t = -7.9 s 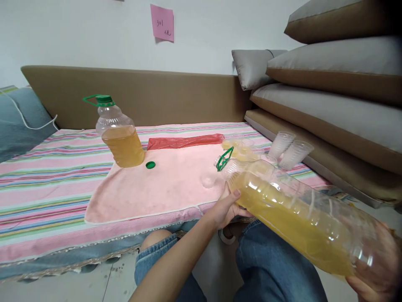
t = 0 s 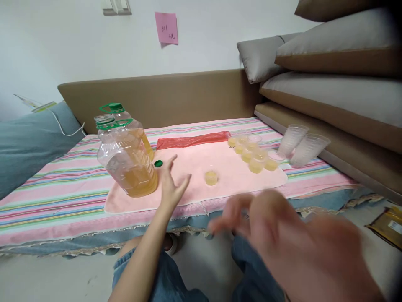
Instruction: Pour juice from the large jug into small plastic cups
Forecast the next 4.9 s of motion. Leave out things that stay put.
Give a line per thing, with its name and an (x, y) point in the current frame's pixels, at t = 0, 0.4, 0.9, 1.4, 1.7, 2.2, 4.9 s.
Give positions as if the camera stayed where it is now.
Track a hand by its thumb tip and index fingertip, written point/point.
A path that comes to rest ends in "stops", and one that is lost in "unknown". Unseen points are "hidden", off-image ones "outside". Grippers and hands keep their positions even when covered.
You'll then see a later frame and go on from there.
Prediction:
small clear plastic cup: (211, 176) (211, 176) (215, 164) (222, 138) (221, 138) (222, 138) (217, 139)
left hand: (189, 175)/(175, 158) (216, 185)/(201, 166) (218, 169)/(206, 158) (225, 142)/(214, 133) stops
right hand: (289, 210)/(271, 201) (224, 169)/(223, 167) (221, 187)/(218, 183) (220, 185)/(216, 178) stops

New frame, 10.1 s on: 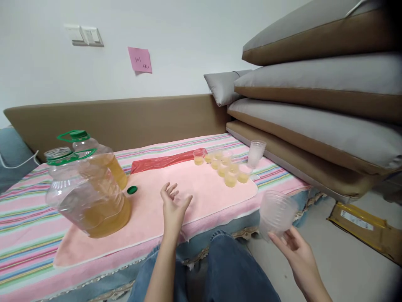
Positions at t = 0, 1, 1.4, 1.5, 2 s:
stack of clear plastic cups: (276, 215) (267, 161) (267, 165) stops
small clear plastic cup: (180, 200) (186, 201) (189, 203) stops
left hand: (190, 194)/(170, 184) (193, 200)/(174, 189) (175, 200)/(159, 192) (149, 205)/(120, 205) (113, 203)/(58, 211)
right hand: (269, 232)/(273, 222) (261, 173)/(269, 168) (258, 231)/(258, 214) unknown

